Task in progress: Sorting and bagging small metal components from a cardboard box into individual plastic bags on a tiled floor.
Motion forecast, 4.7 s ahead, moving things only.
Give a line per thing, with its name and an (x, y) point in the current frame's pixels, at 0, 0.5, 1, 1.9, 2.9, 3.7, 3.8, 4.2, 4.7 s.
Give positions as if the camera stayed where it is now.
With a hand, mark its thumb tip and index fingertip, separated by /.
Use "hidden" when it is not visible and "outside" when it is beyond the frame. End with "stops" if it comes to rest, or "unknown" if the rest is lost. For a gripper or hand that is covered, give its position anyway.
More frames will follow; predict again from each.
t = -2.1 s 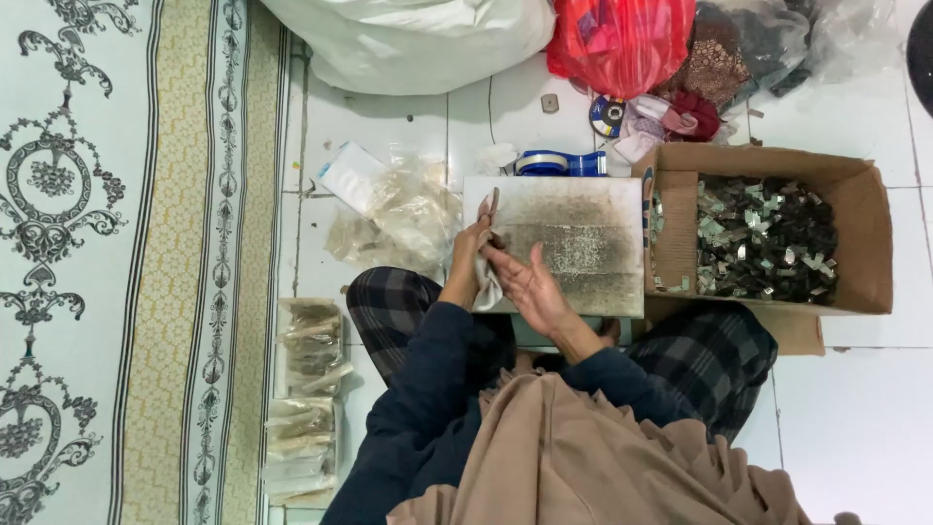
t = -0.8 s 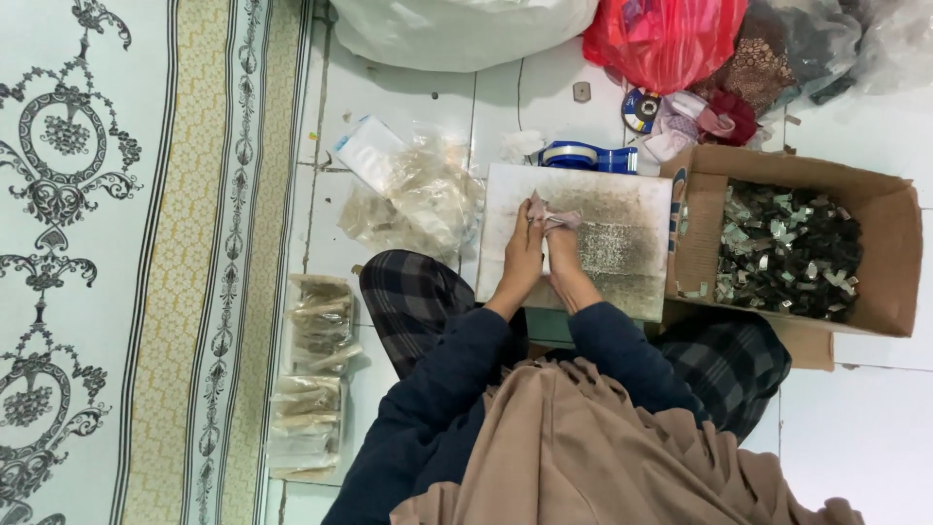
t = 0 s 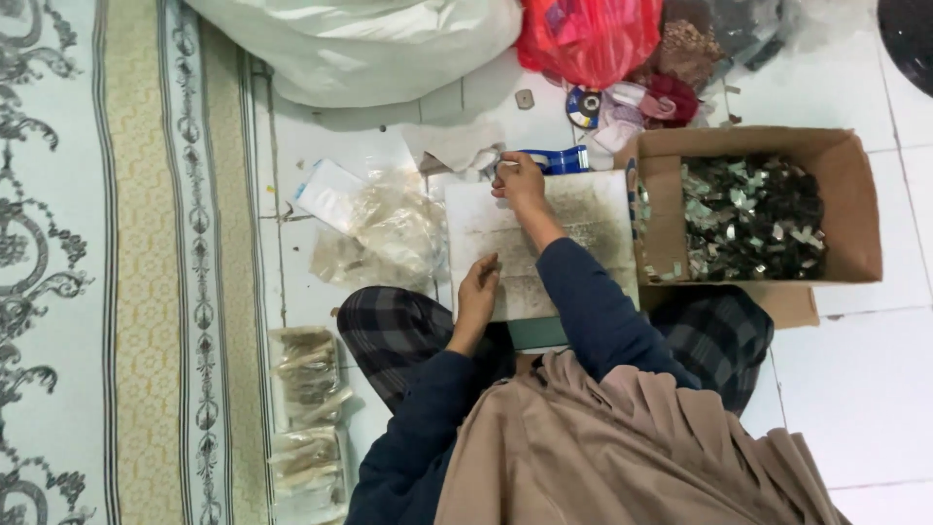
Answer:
handful of small metal plates: hidden hidden hidden hidden hidden hidden hidden (662, 247) (682, 243)
left hand: (496, 273)/(496, 254) (558, 252)/(562, 237) (644, 236)/(644, 233) (661, 255)/(649, 247) (649, 247)/(646, 250) (666, 218)/(667, 211) (667, 218)/(669, 211) (660, 225)/(680, 205) (667, 243)/(674, 225)
right hand: (501, 166)/(504, 156) (673, 203)/(668, 198) (664, 205)/(659, 202) (664, 174)/(656, 164) (631, 202)/(630, 187) (647, 234)/(646, 225) (646, 239)/(647, 230) (669, 240)/(661, 228) (698, 257)/(694, 230)

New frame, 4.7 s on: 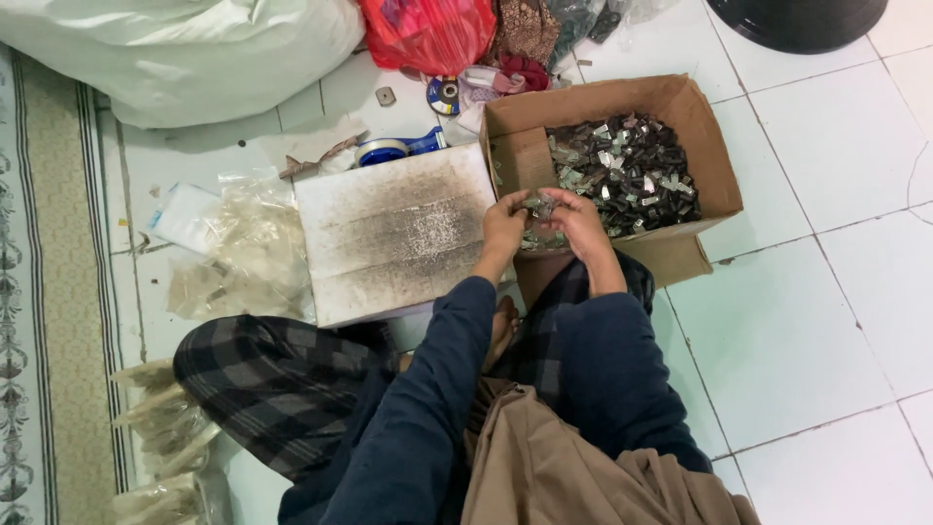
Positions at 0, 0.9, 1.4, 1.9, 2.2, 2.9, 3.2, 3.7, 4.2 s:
handful of small metal plates: (541, 209) (536, 206) (536, 205) (536, 206) (533, 208) (397, 212) (388, 223) stops
left hand: (525, 210)/(528, 191) (526, 212)/(528, 193) (531, 208)/(528, 189) (531, 210)/(527, 192) (527, 212)/(524, 195) (376, 224)/(382, 205) (455, 195)/(469, 178) (535, 239)/(536, 241) (535, 232)/(535, 238)
right hand: (548, 215)/(540, 189) (543, 212)/(545, 184) (550, 218)/(544, 184) (543, 208)/(545, 184) (541, 200)/(539, 185) (411, 204)/(398, 198) (518, 178)/(505, 169) (556, 224)/(553, 225) (557, 224)/(554, 230)

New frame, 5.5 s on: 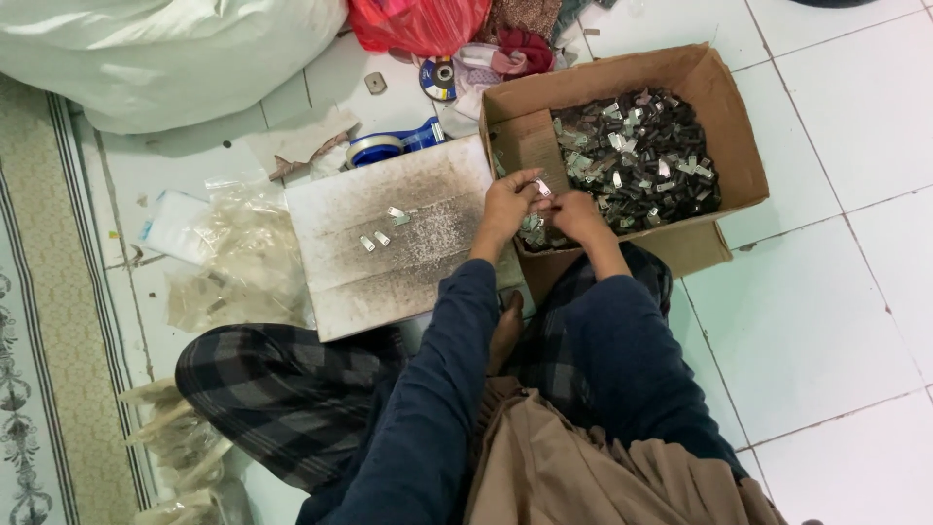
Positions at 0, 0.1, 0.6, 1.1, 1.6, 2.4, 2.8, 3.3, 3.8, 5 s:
handful of small metal plates: (542, 190) (541, 189) (538, 188) (546, 186) (545, 182) (414, 222) (396, 236) (396, 236) (396, 236) hidden
left hand: (538, 186)/(542, 170) (537, 184)/(541, 169) (533, 185)/(540, 169) (531, 181)/(537, 165) (525, 178)/(530, 163) (397, 231)/(403, 213) (464, 205)/(478, 182) (543, 229)/(544, 237) (542, 223)/(544, 233) (559, 188)/(561, 178)
right hand: (546, 221)/(546, 211) (545, 234)/(546, 226) (529, 229)/(537, 222) (555, 187)/(556, 168) (563, 180)/(565, 163) (419, 219)/(408, 209) (505, 180)/(494, 168) (566, 233)/(563, 233) (564, 219)/(560, 229) (577, 179)/(577, 171)

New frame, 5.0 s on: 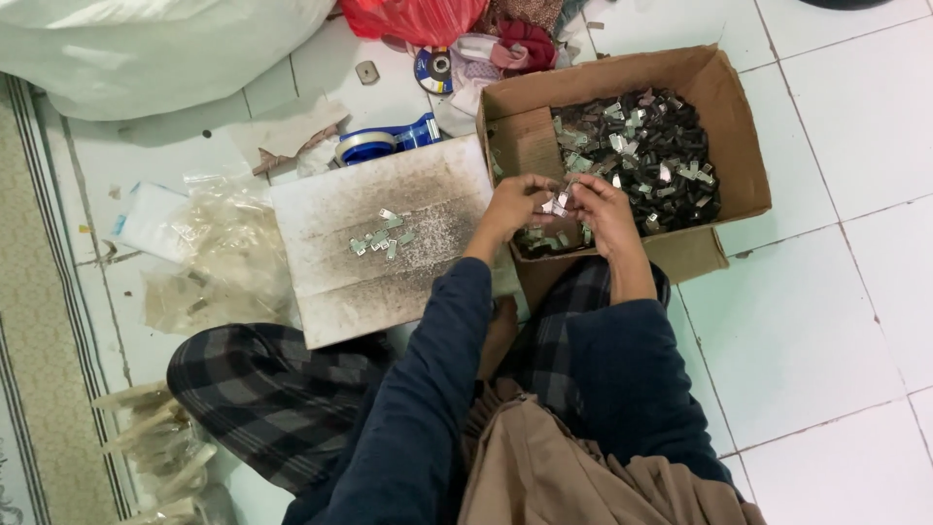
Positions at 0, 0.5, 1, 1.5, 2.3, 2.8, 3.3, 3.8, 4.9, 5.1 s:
handful of small metal plates: (557, 203) (555, 200) (553, 194) (553, 193) (543, 194) (380, 229) (374, 242) (374, 242) hidden hidden
left hand: (553, 195)/(555, 185) (553, 197)/(557, 181) (549, 189)/(552, 172) (549, 198)/(555, 165) (530, 194)/(527, 171) (362, 231)/(370, 211) (510, 212)/(527, 195) (530, 234)/(527, 241) (539, 191)/(547, 185) (534, 193)/(544, 183)
right hand: (571, 187)/(571, 178) (568, 190)/(569, 176) (560, 196)/(562, 178) (560, 196)/(561, 175) (542, 204)/(543, 182) (393, 235)/(382, 225) (544, 195)/(537, 184) (539, 238)/(539, 241) (550, 193)/(548, 183) (554, 191)/(551, 181)

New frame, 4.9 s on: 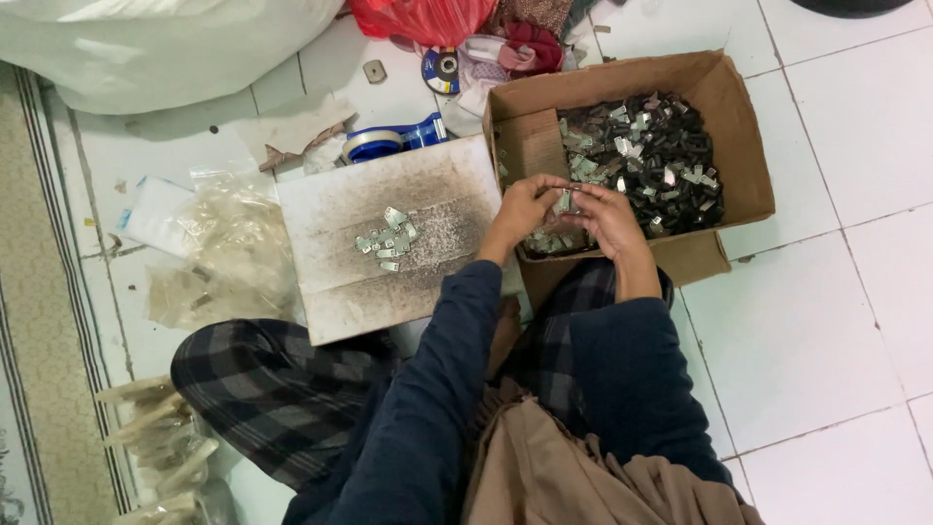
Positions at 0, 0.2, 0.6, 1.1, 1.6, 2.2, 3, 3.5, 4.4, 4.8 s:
handful of small metal plates: (564, 200) (565, 197) (560, 197) (559, 189) (555, 185) (555, 185) (555, 192) (483, 201) (374, 250) (374, 250)
left hand: (558, 191)/(565, 185) (553, 193)/(562, 184) (559, 197)/(561, 185) (552, 192)/(552, 172) (548, 186)/(552, 169) (544, 183)/(551, 166) (551, 190)/(562, 172) (470, 211)/(475, 190) (210, 284)/(210, 263) (196, 294)/(197, 284)
right hand: (569, 193)/(567, 184) (573, 191)/(570, 182) (566, 197)/(565, 183) (578, 189)/(575, 174) (573, 191)/(568, 170) (571, 189)/(569, 165) (569, 191)/(569, 167) (496, 200)/(487, 181) (284, 288)/(264, 290) (280, 288)/(261, 290)

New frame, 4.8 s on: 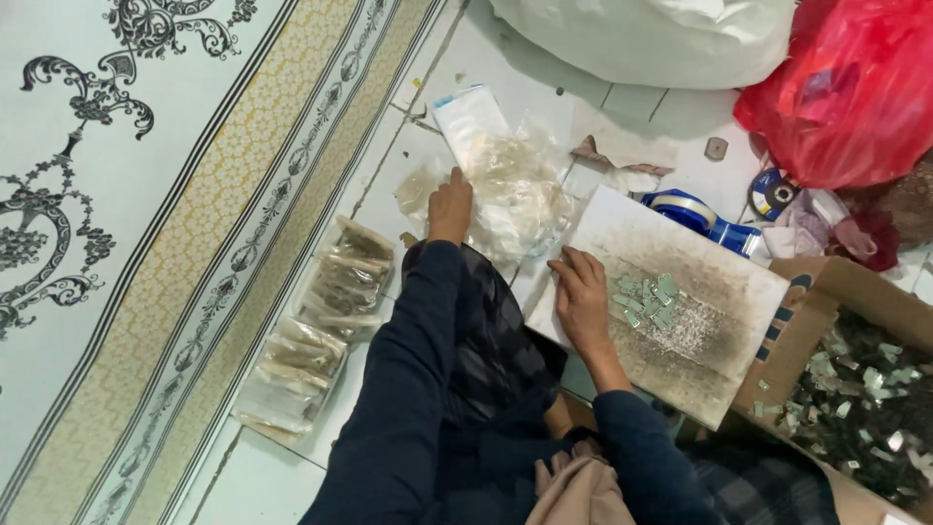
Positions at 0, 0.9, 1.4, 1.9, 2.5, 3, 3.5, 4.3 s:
clear plastic bag: (429, 197) (495, 234) (539, 297) (528, 335) (573, 341) (586, 336) (597, 326) (610, 318)
left hand: (456, 203)/(462, 197) (489, 212)/(489, 204) (568, 256)/(570, 253) (556, 298)/(561, 296) (606, 353)/(596, 318) (607, 331)/(606, 317) (595, 308)/(606, 296) (597, 313)/(619, 318)
right hand: (564, 272)/(551, 262) (560, 280)/(578, 241) (618, 284)/(621, 217) (598, 341)/(592, 340) (602, 310)/(605, 310) (616, 306)/(620, 305) (621, 331)/(640, 304) (649, 323)/(636, 321)

